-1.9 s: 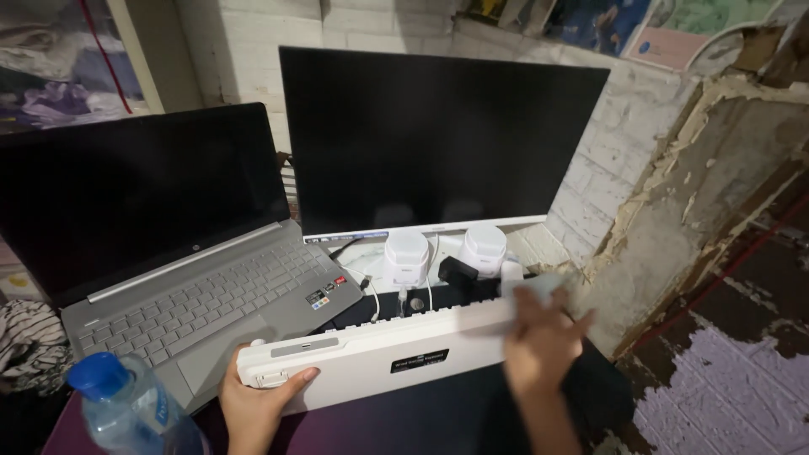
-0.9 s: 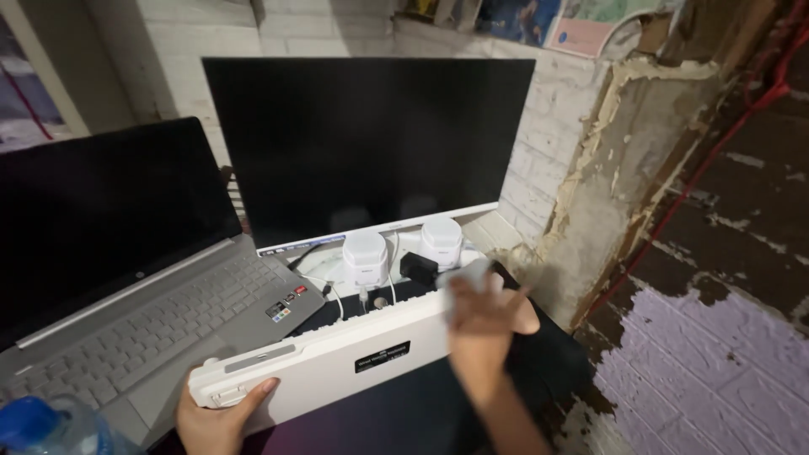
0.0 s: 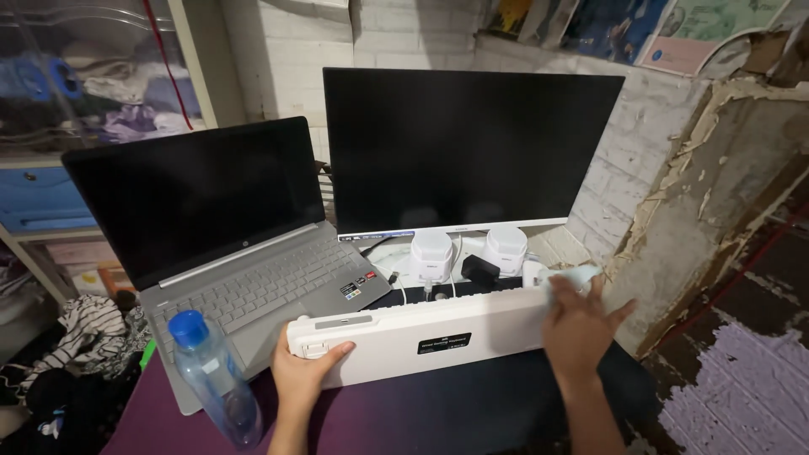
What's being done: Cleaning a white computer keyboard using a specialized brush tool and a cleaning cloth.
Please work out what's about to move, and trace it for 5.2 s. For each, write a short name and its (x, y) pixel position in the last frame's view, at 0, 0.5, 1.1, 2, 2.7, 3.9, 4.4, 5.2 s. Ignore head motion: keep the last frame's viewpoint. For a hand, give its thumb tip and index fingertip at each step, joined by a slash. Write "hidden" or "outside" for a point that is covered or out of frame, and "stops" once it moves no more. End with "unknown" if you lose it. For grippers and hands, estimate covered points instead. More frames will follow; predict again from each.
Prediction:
white computer keyboard: (427, 336) (429, 341) (438, 351) (478, 275) (437, 245) (440, 226) (408, 244) (391, 281)
light blue cleaning cloth: (575, 278) (562, 311) (574, 312) (594, 149) (501, 74) (516, 102) (454, 154) (412, 166)
left hand: (347, 344)/(315, 321) (349, 342)/(294, 299) (275, 364)/(290, 347) (384, 327)/(402, 332) (397, 228)/(411, 217) (394, 282)/(404, 286) (379, 305)/(427, 279) (369, 295)/(388, 259)
right hand: (561, 298)/(555, 279) (581, 302)/(579, 288) (612, 308)/(579, 311) (698, 103)/(609, 150) (547, 55)/(510, 64) (531, 113)/(514, 116) (451, 149)/(451, 165) (409, 156)/(429, 160)

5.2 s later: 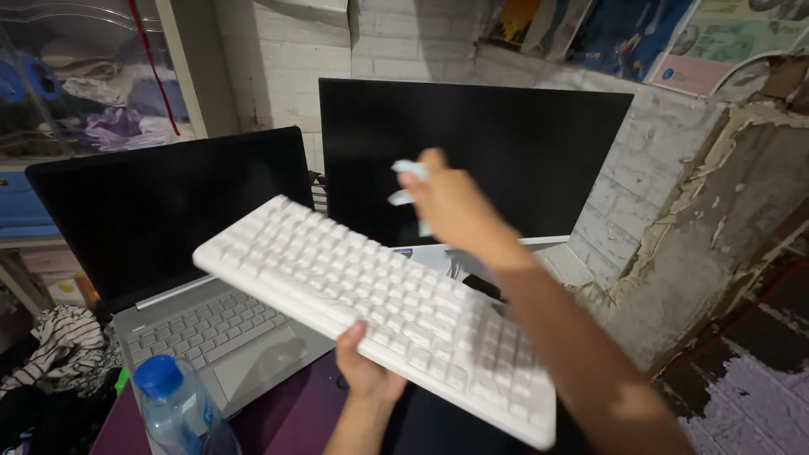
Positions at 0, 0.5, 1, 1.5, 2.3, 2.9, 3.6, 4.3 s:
white computer keyboard: (386, 310) (351, 283) (348, 272) (303, 270) (290, 256) (280, 266) (280, 269) (279, 273)
light blue cleaning cloth: (410, 187) (532, 285) (588, 268) (536, 276) (491, 314) stops
small clear spray bottle: hidden hidden (421, 318) (421, 318) (421, 318) (433, 316) (463, 294) (459, 307)
left hand: (362, 328)/(382, 284) (308, 291)/(331, 245) (255, 305)/(308, 215) (331, 313)/(346, 237) (335, 276)/(344, 239) (329, 280)/(339, 247) stops
right hand: (406, 176)/(428, 180) (533, 329)/(513, 270) (627, 296)/(538, 265) (561, 298)/(529, 269) (480, 308)/(488, 300) (436, 316)/(422, 317) (489, 308)/(458, 343) (478, 299)/(453, 334)

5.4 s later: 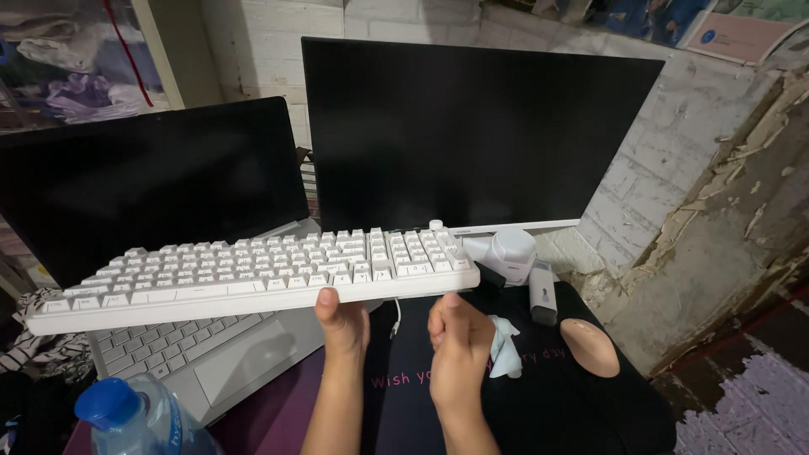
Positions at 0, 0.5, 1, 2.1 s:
light blue cleaning cloth: (504, 348) (504, 348) (504, 348) (449, 285)
right hand: (458, 294)/(441, 336) (473, 324)/(455, 350) (476, 319)/(480, 315) (476, 301)/(447, 289)

